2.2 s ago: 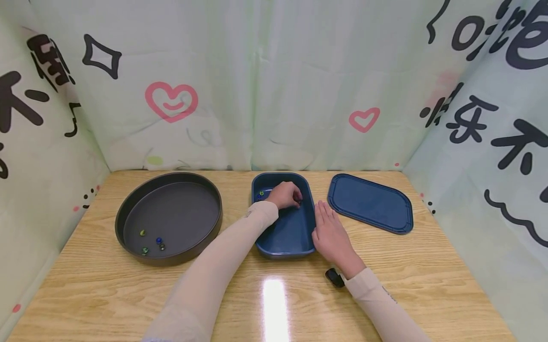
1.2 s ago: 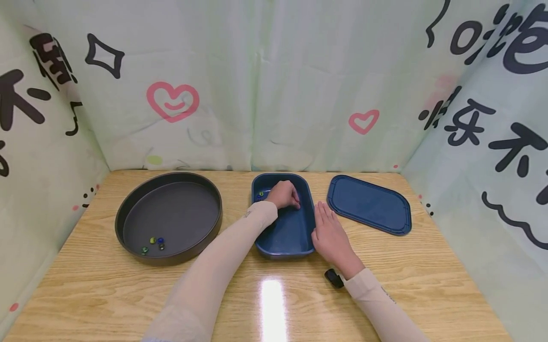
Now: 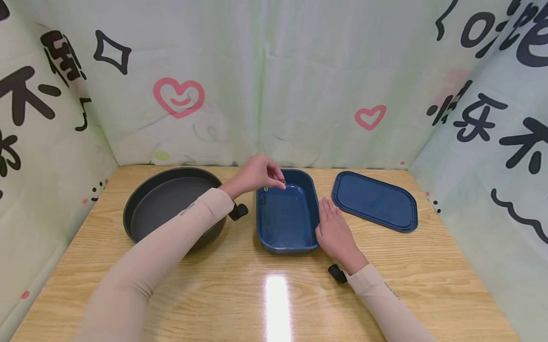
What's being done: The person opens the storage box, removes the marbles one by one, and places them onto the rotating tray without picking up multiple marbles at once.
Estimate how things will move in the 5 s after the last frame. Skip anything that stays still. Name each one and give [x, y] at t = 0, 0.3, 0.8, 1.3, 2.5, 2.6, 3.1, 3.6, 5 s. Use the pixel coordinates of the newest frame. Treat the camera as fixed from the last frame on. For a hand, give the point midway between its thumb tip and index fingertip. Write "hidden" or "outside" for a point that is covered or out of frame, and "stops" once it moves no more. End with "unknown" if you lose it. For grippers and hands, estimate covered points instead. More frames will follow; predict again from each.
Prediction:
red glass marble: [283, 185] [257, 180] [209, 178] [189, 184] [187, 195] [186, 195] [148, 235] stops
left hand: [291, 185] [265, 181] [218, 178] [200, 184] [198, 193] [197, 193] [195, 175] [218, 170] [255, 201]

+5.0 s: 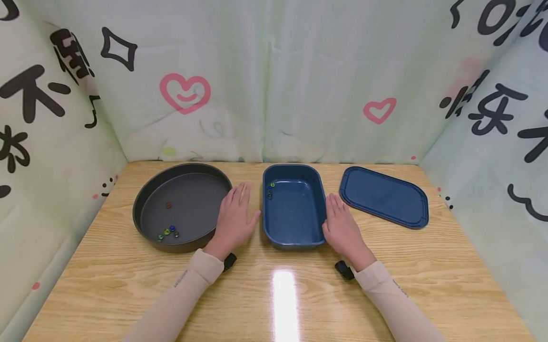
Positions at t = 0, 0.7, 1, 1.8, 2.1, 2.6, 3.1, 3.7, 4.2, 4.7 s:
left hand: [262, 197] [202, 196] [173, 198] [153, 204] [149, 206] [147, 208] stops

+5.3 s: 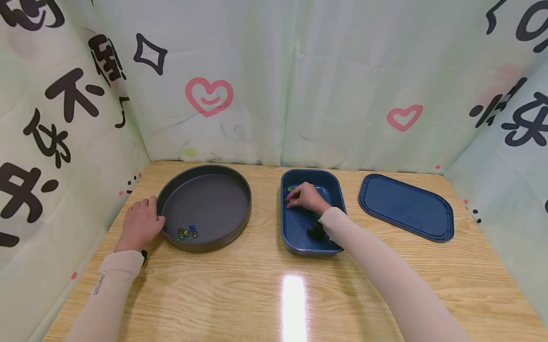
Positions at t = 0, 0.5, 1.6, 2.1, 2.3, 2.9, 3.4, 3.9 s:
clear teal-tinted marble: [288, 205] [287, 205] [273, 171] [242, 167] [230, 171] [212, 187] [210, 192] [215, 194]
right hand: [293, 202] [293, 201] [280, 172] [250, 167] [238, 170] [222, 187] [219, 191] [223, 193]

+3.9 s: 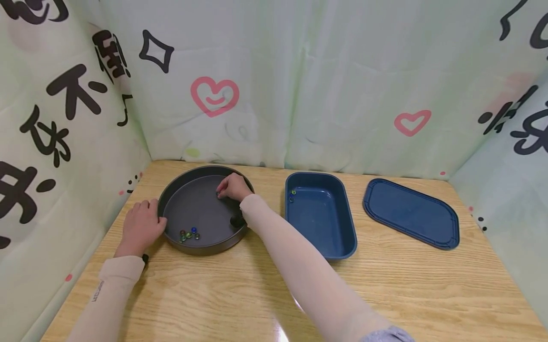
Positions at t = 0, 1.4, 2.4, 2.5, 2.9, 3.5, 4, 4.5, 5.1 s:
right hand: [226, 194] [221, 181] [264, 167] [275, 166] [298, 171] [302, 182] [301, 193] [300, 198] [299, 202]

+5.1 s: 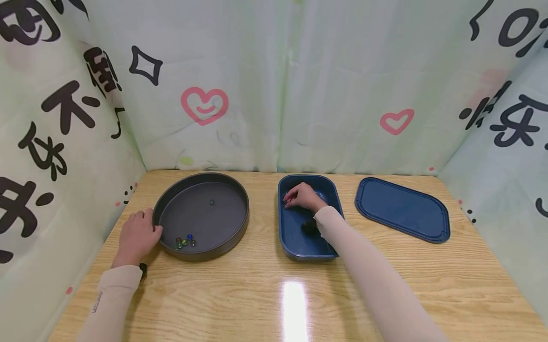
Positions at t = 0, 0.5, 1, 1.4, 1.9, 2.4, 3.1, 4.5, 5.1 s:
clear glass marble: [286, 205] [285, 205] [288, 197] [290, 188] [280, 172] [252, 171] [218, 186] [193, 215] [194, 219]
right hand: [292, 203] [291, 203] [295, 196] [297, 186] [286, 172] [259, 170] [227, 186] [203, 213] [204, 217]

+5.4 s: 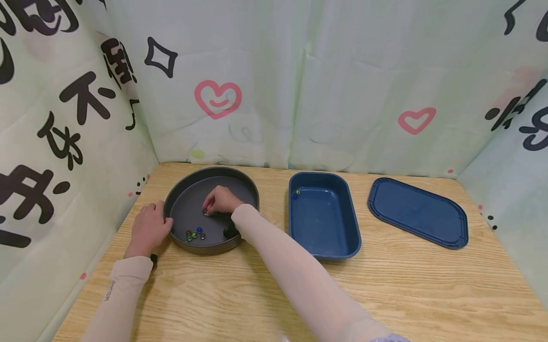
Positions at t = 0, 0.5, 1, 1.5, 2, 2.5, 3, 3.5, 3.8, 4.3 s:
right hand: [215, 211] [218, 192] [236, 165] [280, 163] [302, 172] [309, 180] [306, 189] [304, 195] stops

